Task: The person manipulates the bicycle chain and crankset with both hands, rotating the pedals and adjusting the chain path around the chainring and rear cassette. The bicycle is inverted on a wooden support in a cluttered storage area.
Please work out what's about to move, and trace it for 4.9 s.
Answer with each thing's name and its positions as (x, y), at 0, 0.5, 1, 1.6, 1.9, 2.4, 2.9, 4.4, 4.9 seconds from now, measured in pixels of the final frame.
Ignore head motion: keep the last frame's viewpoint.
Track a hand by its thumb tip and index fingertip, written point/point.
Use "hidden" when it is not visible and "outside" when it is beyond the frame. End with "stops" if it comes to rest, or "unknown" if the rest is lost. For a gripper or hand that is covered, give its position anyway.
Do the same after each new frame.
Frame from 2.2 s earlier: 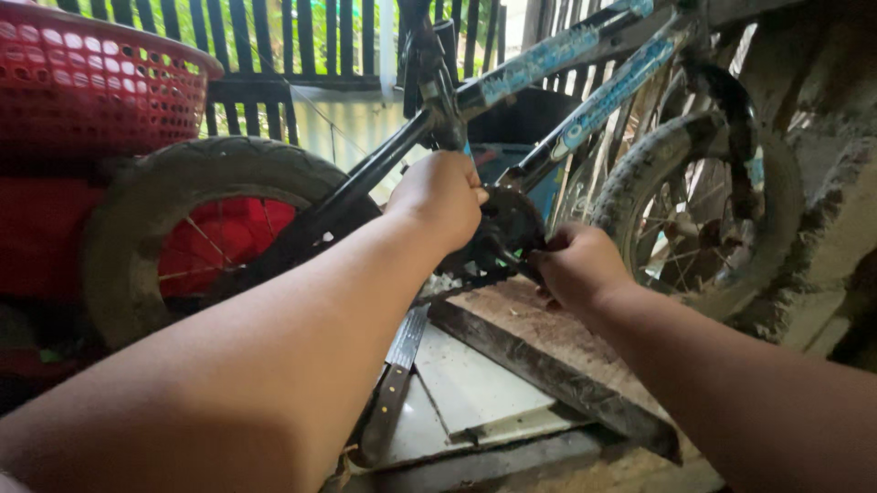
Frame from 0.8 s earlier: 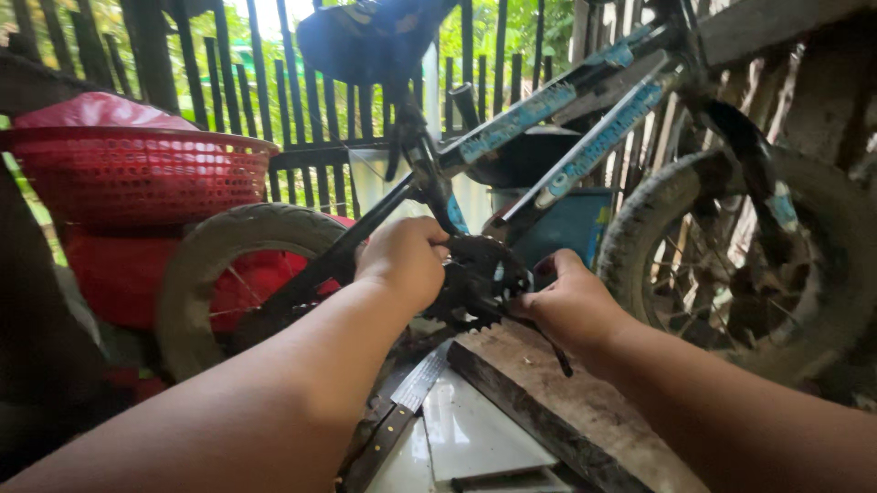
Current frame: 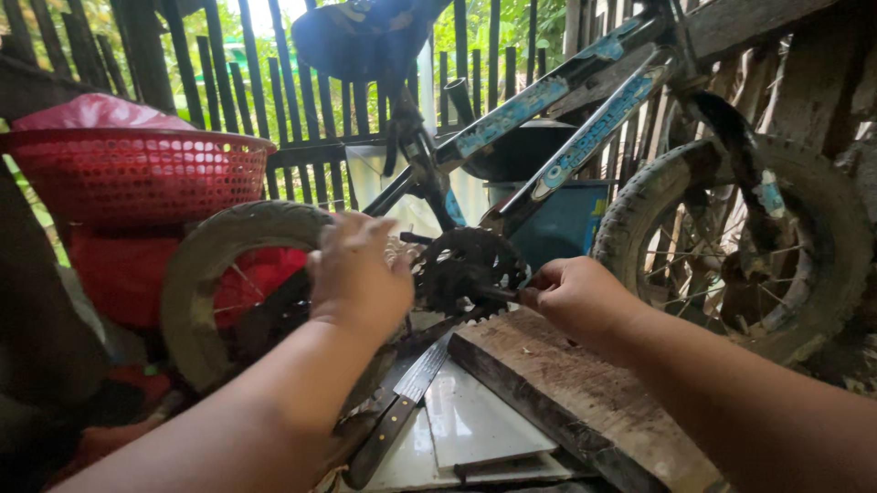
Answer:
dark bicycle chain: (425, 329) (405, 337) (407, 333) (408, 345) (408, 345) (406, 344) (411, 344) (406, 345) (434, 331)
left hand: (402, 259)/(392, 227) (342, 255)/(334, 243) (343, 253)/(335, 244) (344, 256)/(335, 247) (347, 255)/(335, 247) (347, 254)/(331, 246) (349, 254)/(331, 245) (346, 256)/(328, 246) (412, 338)/(404, 309)
right hand: (521, 296)/(525, 301) (526, 292)/(530, 301) (528, 280)/(529, 281) (529, 305)/(529, 306) (532, 306)/(532, 310) (499, 306)/(515, 310) stops

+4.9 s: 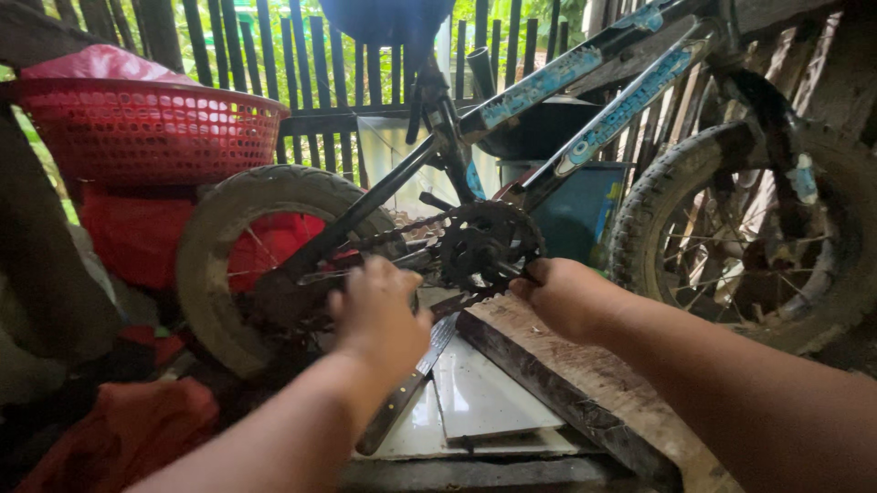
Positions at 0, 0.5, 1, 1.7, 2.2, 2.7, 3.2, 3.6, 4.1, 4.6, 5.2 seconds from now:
dark bicycle chain: (445, 307) (406, 227) (406, 231) (417, 320) (417, 322) (420, 317) (421, 310) stops
left hand: (425, 313)/(417, 283) (463, 367)/(472, 319) (439, 312)/(440, 283) (374, 219)/(364, 200) stops
right hand: (513, 285)/(527, 292) (509, 281)/(517, 284) (515, 285)/(520, 287) (510, 288)/(530, 304) (526, 262)/(546, 286) (530, 264)/(533, 290) (540, 265)/(529, 285) (539, 267)/(531, 285) (523, 277)/(511, 302) (522, 271)/(510, 293) (530, 260)/(527, 281)

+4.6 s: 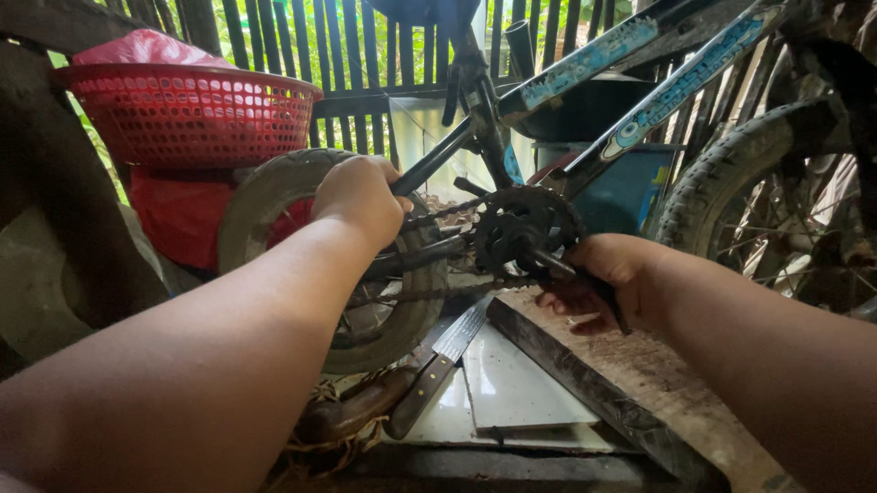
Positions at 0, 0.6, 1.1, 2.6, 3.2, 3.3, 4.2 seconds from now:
right hand: (557, 260)/(543, 282) (565, 248)/(562, 270) (572, 230)/(569, 224) (573, 251)/(575, 249) (577, 256)/(571, 273) (576, 256)/(568, 275) (585, 256)/(572, 275)

